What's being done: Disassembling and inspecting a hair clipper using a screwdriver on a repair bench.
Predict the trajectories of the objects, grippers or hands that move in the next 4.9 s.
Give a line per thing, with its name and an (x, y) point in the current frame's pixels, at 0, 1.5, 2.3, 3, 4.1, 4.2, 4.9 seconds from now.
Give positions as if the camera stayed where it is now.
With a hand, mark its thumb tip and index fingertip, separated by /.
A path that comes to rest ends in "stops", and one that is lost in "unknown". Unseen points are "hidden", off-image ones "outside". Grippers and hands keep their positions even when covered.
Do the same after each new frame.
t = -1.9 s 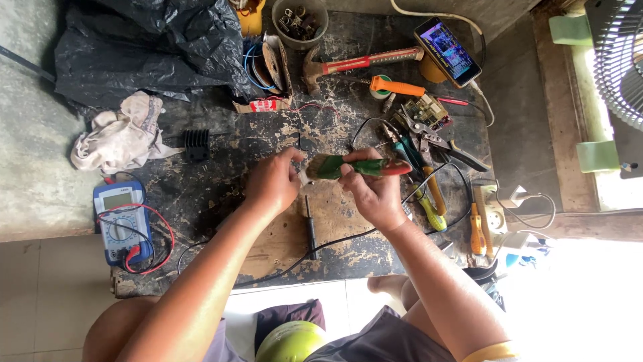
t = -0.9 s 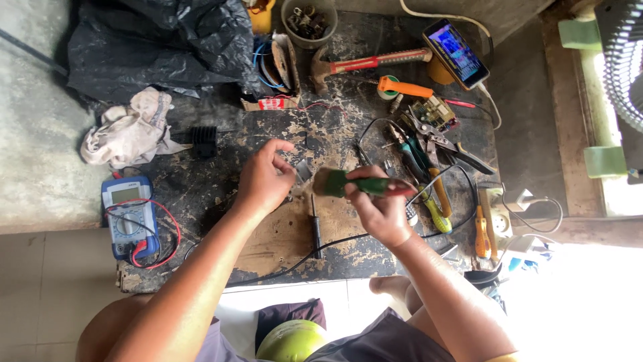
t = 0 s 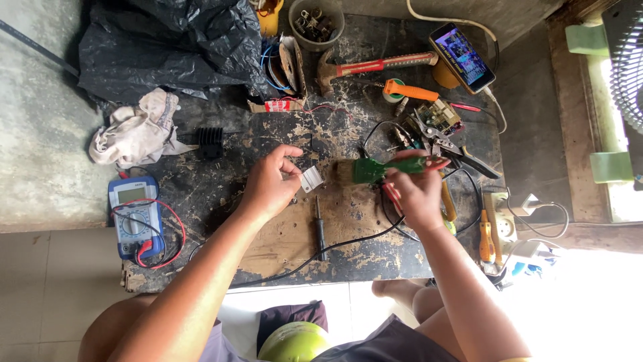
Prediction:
silver clipper blade: (310, 179) (335, 198) (340, 200) stops
left hand: (296, 182)/(303, 157) (305, 183)/(313, 162) (278, 204)/(278, 179) (271, 196)/(276, 171) (252, 208)/(263, 182) (246, 211)/(256, 185) (252, 213)/(252, 198)
right hand: (391, 172)/(395, 158) (344, 203)/(346, 199) (309, 232)/(328, 230) (314, 229)/(332, 231) (315, 231)/(323, 225) (318, 236)/(326, 228) (313, 236)/(322, 231)

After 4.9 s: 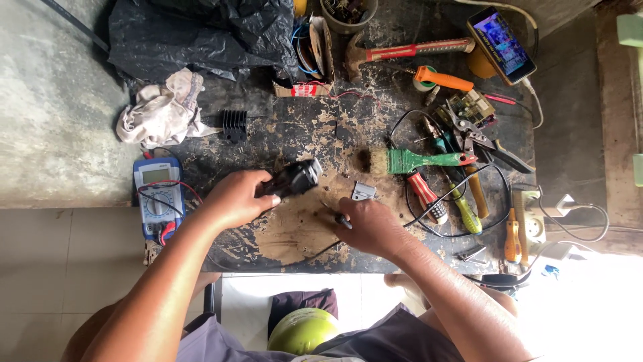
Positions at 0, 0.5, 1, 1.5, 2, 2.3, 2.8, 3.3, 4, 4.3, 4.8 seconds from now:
black corded hair clipper: (284, 182) (283, 160) (280, 153) (279, 159) (278, 161) (281, 163) (279, 170) (285, 168) (297, 171) (298, 172) (303, 170)
thin black screwdriver: (341, 218) (338, 204) (344, 196) (345, 194) (342, 195) (353, 203) (344, 186) (365, 188) (328, 217) (327, 219) (324, 223)
left hand: (273, 200)/(273, 185) (278, 171)/(281, 171) (269, 161)/(283, 164) (268, 161)/(283, 173) (259, 145)/(297, 182) (263, 148)/(296, 180) (261, 147)/(294, 191) (277, 167)/(286, 181) (295, 166)/(297, 183) (295, 165)/(298, 183) (301, 166)/(302, 186)
right hand: (333, 227)/(342, 221) (338, 216)/(345, 206) (341, 206)/(349, 197) (344, 205)/(350, 197) (340, 203)/(340, 199) (317, 227)/(314, 228) (333, 202)/(335, 198) (365, 198)/(363, 183) (327, 224)/(324, 212) (328, 225)/(323, 216) (323, 225)/(324, 232)

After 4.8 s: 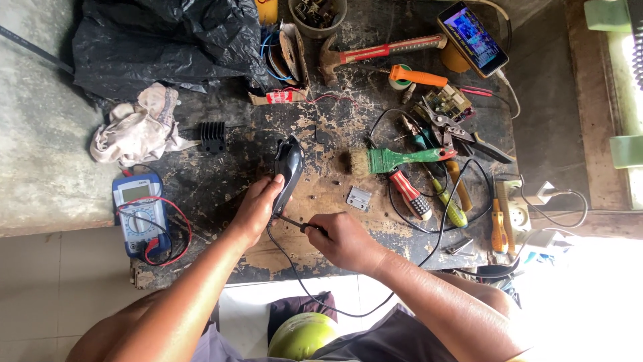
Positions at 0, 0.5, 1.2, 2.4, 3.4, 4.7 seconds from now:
silver clipper blade: (359, 198) (359, 198) (359, 198) (359, 198) (359, 198) (341, 160)
black corded hair clipper: (285, 176) (282, 172) (281, 174) (276, 168) (271, 160) (268, 169)
thin black screwdriver: (308, 227) (309, 224) (374, 197) (379, 200) stops
red screwdriver with black dotted grip: (404, 186) (404, 186) (404, 186) (455, 148) (382, 166) (360, 147)
left hand: (282, 172)/(286, 192) (277, 170)/(284, 187) (277, 172)/(283, 191) (270, 162)/(281, 178) (264, 155)/(278, 172) (260, 166)/(271, 182)
right hand: (309, 229)/(311, 237) (308, 229)/(306, 231) (375, 210)/(381, 196) (456, 157)/(455, 153) (382, 181)/(379, 164) (352, 164)/(362, 142)

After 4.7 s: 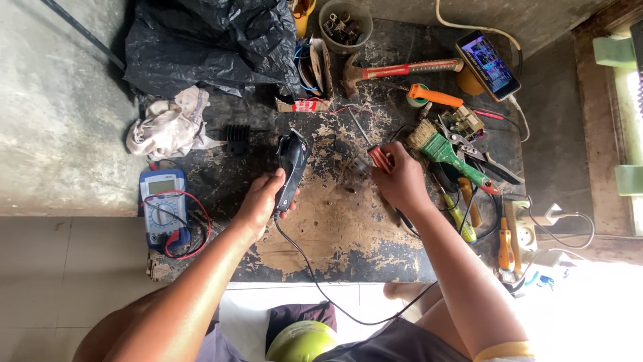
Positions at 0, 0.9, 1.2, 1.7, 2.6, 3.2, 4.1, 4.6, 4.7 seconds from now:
red screwdriver with black dotted grip: (379, 157) (396, 165) (396, 165) (396, 165) (396, 165) (388, 175) (350, 221) stops
left hand: (283, 168)/(291, 185) (287, 171)/(293, 190) (290, 172)/(294, 191) (296, 176)/(297, 194) (290, 167)/(299, 187) (283, 166)/(297, 184) (287, 170)/(297, 185) (289, 171)/(299, 185) (291, 173)/(299, 187)
right hand: (370, 173)/(380, 152) (355, 191)/(352, 188) (344, 197)/(340, 197) (336, 196)/(337, 197) (430, 170)/(439, 155) (391, 194)/(394, 182) (362, 236)/(357, 219) (361, 235)/(357, 220) (362, 237)/(358, 225)

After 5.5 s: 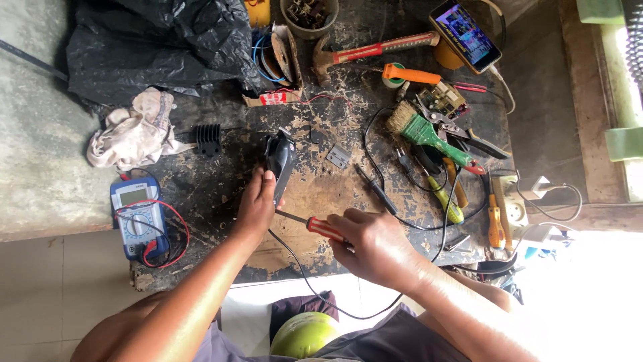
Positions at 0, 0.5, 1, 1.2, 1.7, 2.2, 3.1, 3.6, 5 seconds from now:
red screwdriver with black dotted grip: (323, 228) (324, 211) (315, 212) (313, 213) (309, 216) (308, 210) (306, 208) (319, 204) (322, 209)
right hand: (333, 242)/(329, 228) (336, 216)/(340, 198) (337, 222)/(335, 203) (326, 232)/(326, 208) (325, 233)/(307, 223) (326, 216)/(315, 210) (329, 214)/(314, 190) (345, 210)/(339, 194) (348, 211)/(344, 199)

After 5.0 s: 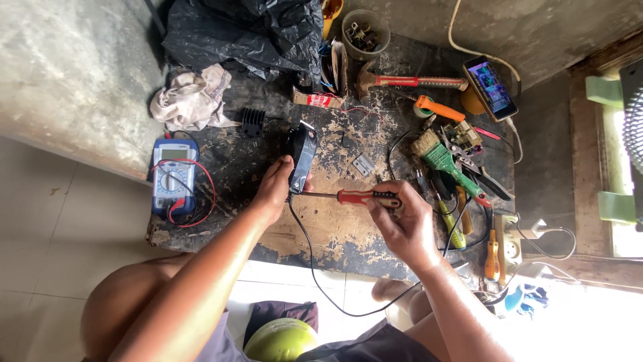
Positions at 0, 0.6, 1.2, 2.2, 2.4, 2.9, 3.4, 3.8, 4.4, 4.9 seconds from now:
red screwdriver with black dotted grip: (355, 197) (354, 206) (356, 212) (354, 216) (359, 213) (358, 211) (354, 217) (357, 207) (362, 210) (363, 209)
right hand: (377, 204)/(376, 193) (365, 211)/(376, 201) (367, 231)/(378, 207) (365, 232)/(377, 219) (369, 231)/(378, 209) (372, 230)/(377, 205) (365, 236)/(367, 208) (371, 212)/(376, 212) (381, 220)/(374, 206) (381, 214)/(382, 203)

